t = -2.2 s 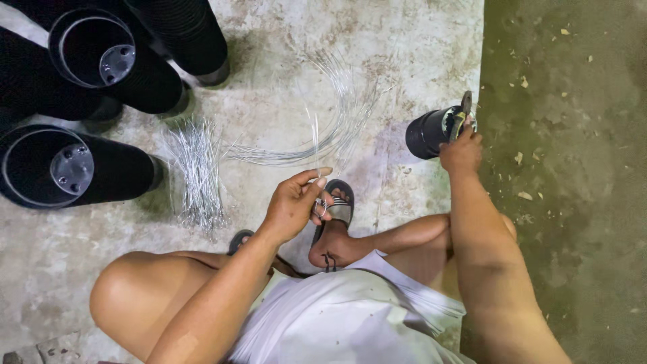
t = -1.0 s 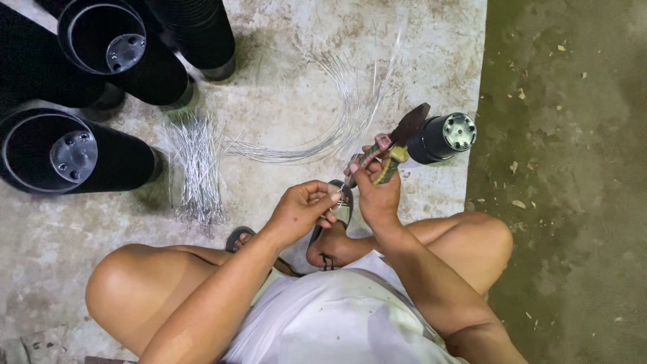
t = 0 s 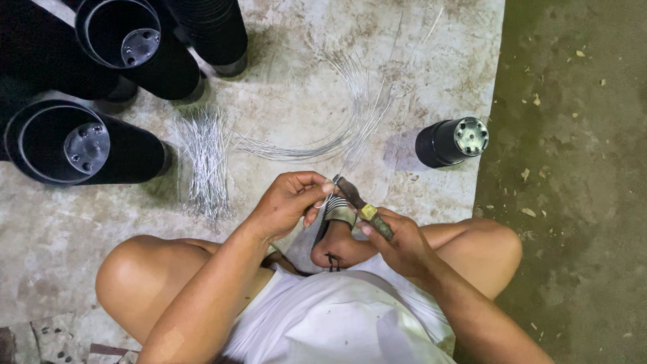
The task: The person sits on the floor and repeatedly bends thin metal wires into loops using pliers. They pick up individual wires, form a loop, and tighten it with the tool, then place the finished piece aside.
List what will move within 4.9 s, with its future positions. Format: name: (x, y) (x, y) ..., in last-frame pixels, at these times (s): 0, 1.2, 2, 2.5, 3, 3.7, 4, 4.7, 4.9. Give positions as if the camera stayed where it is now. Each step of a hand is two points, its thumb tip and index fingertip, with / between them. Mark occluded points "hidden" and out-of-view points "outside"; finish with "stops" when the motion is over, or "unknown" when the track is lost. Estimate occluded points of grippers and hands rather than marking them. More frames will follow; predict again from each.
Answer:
left hand: (330, 188)/(335, 194) (325, 189)/(326, 177) (330, 183)/(331, 177) (331, 182)/(335, 183) (331, 180)/(334, 184) (332, 181)/(334, 186) stops

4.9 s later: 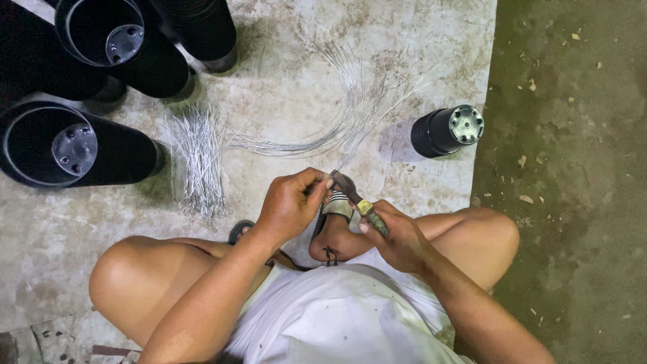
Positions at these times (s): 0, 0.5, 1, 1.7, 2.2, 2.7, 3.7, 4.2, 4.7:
left hand: (330, 184)/(330, 183) (332, 186)/(332, 188) (331, 184)/(330, 183) (332, 185)/(331, 181) (323, 173)/(331, 190) (331, 188)/(333, 197) (332, 188)/(337, 191) (331, 190)/(334, 193) (328, 188)/(324, 178)
right hand: (364, 227)/(361, 222) (361, 226)/(359, 221) (355, 227)/(347, 215) (360, 225)/(357, 221) (360, 221)/(350, 204) (365, 223)/(357, 214) (365, 230)/(355, 226) (366, 229)/(360, 219) (364, 224)/(366, 226)

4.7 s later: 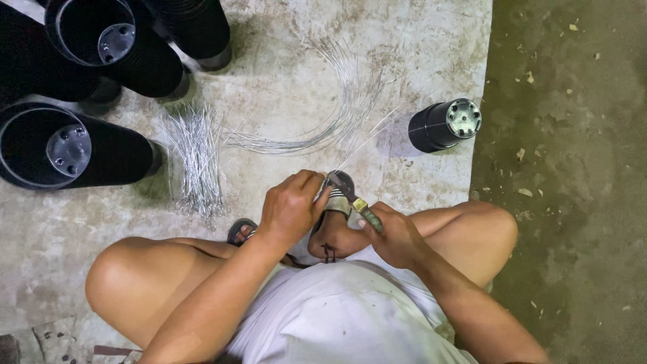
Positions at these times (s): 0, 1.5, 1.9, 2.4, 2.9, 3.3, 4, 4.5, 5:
bunch of thin wires with looped end: (354, 154) (353, 154) (352, 150) (353, 149) (355, 148) (352, 145) (346, 147) stops
right hand: (362, 222)/(364, 223) (361, 221)/(360, 215) (359, 230)/(351, 227) (358, 229)/(355, 224) (359, 228)/(350, 219) (359, 230)/(352, 225) (354, 235)/(350, 229) stops

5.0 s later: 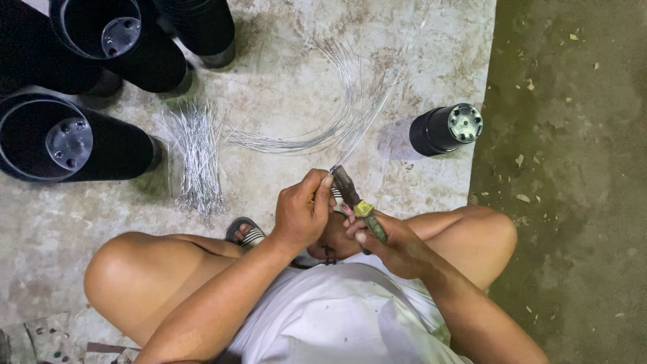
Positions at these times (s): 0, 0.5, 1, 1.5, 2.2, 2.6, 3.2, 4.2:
pliers with yellow and pink handles: (359, 207) (358, 207) (357, 201) (404, 154) (467, 115) (471, 119) stops
bunch of thin wires with looped end: (350, 150) (348, 150) (347, 148) (342, 155) (341, 149) (349, 157) (358, 159) (364, 159)
left hand: (330, 179)/(332, 181) (332, 180)/(330, 182) (327, 175)/(334, 185) (327, 177)/(340, 187) (341, 188)/(345, 179) (343, 194)/(346, 180) (338, 192)/(344, 182) (337, 196)/(337, 193)
right hand: (358, 237)/(352, 234) (358, 237)/(355, 232) (356, 229)/(347, 222) (399, 173)/(403, 177) (449, 134)/(473, 125) (349, 189)/(344, 190) (349, 188)/(348, 195) (347, 179)/(342, 178)

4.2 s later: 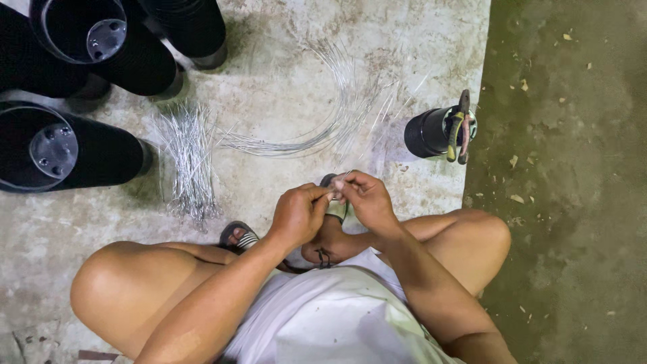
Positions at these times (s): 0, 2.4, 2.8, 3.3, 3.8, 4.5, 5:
single thin curved wire: hidden hidden hidden hidden (326, 94) (359, 194) (337, 240)
left hand: (330, 199)/(330, 196) (323, 243)/(321, 238) (320, 233)/(317, 224) (322, 231)/(319, 211) (318, 219)/(323, 206) (273, 165)/(268, 156) (255, 154)/(264, 142)

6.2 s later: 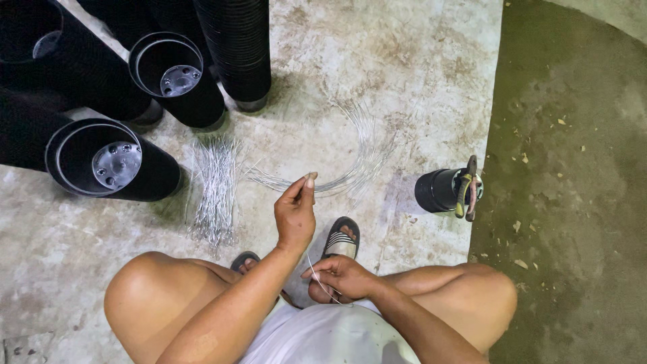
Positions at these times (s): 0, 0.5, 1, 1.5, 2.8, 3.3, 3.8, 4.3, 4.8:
single thin curved wire: (321, 285) (321, 285) (320, 257) (320, 240) (364, 229) (374, 222) (357, 229) stops
left hand: (311, 183)/(314, 174) (308, 180)/(311, 172) (299, 174)/(309, 169) (299, 173)/(310, 172) (278, 190)/(288, 188) (333, 201)/(326, 187) (356, 229)/(353, 223) (351, 227)/(351, 226) (353, 230)/(350, 232)
right hand: (315, 276)/(304, 278) (315, 271)/(306, 274) (310, 236)/(307, 225) (318, 234)/(316, 233) (403, 246)/(407, 241) (379, 223)/(378, 224) (359, 231)/(359, 231) (361, 235)/(357, 235) (360, 237)/(357, 238)

